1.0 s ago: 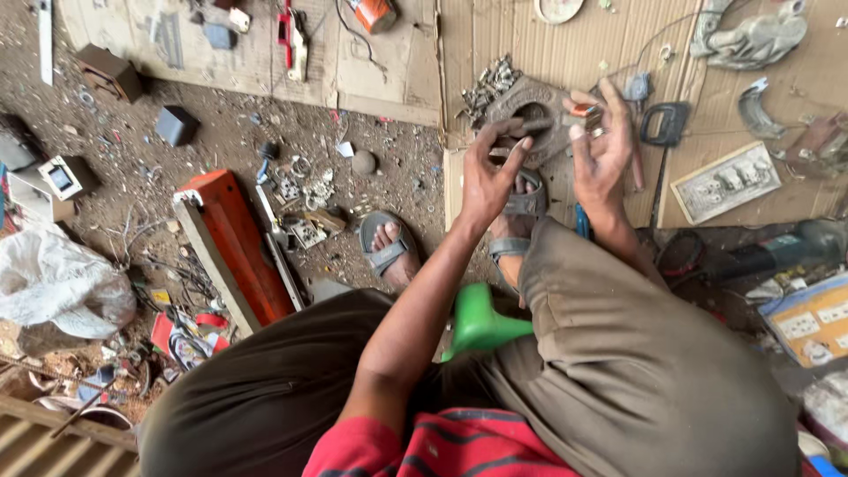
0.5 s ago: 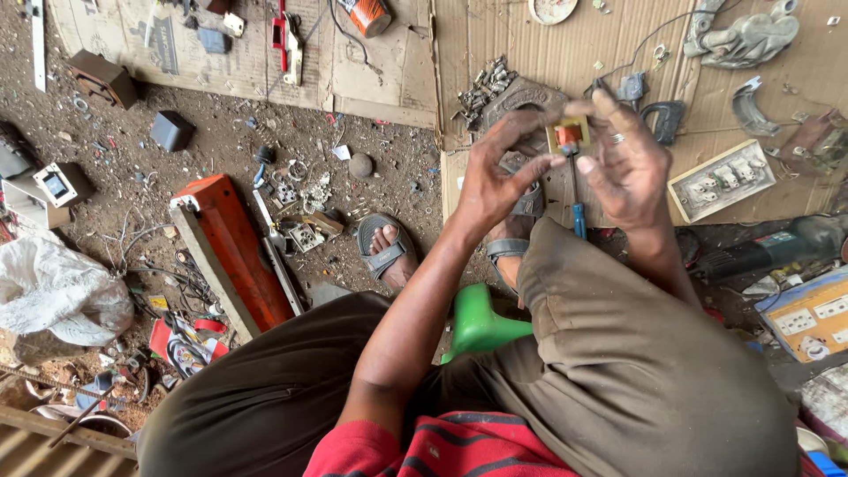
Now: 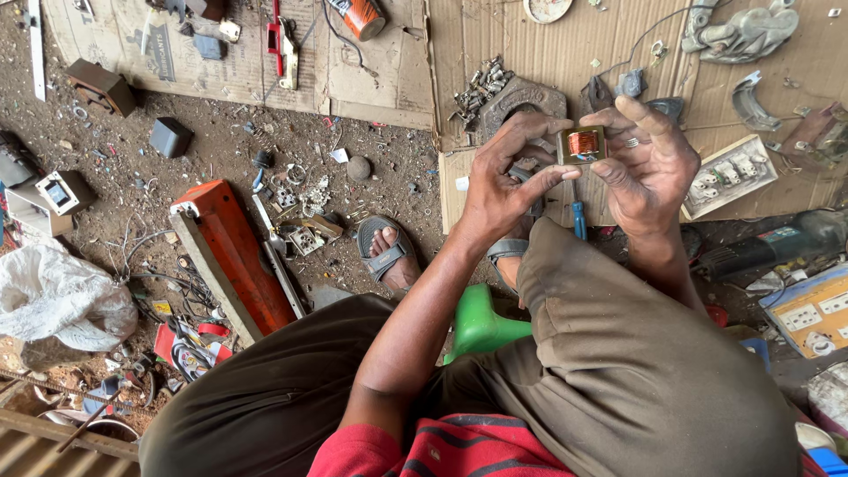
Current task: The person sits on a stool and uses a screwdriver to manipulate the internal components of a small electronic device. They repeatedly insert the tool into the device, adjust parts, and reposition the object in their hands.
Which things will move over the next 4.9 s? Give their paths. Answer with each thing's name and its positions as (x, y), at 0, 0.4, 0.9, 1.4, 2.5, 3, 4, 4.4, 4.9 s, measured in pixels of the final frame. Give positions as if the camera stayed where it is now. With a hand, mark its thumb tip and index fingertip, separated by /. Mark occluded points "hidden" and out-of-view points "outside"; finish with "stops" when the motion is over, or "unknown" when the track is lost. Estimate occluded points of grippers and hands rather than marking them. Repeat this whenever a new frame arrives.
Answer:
small transformer with copper coil: (582, 144) (586, 143) (600, 151) (587, 165) (572, 137) (551, 126) (571, 104) (562, 120) (516, 155)
left hand: (574, 175)/(567, 125) (577, 176)/(571, 123) (581, 188)/(576, 130) (581, 194)/(570, 139) (510, 124)/(499, 118) (496, 116)/(489, 117) (506, 143)/(501, 132) (509, 146)/(500, 139) (520, 158)/(506, 127)
right hand: (597, 163)/(627, 100) (602, 165)/(629, 103) (611, 164)/(634, 116) (593, 194)/(611, 120) (576, 149)/(575, 113) (549, 127)/(559, 94) (566, 112)/(578, 86) (558, 124)/(576, 98) (510, 145)/(529, 129)

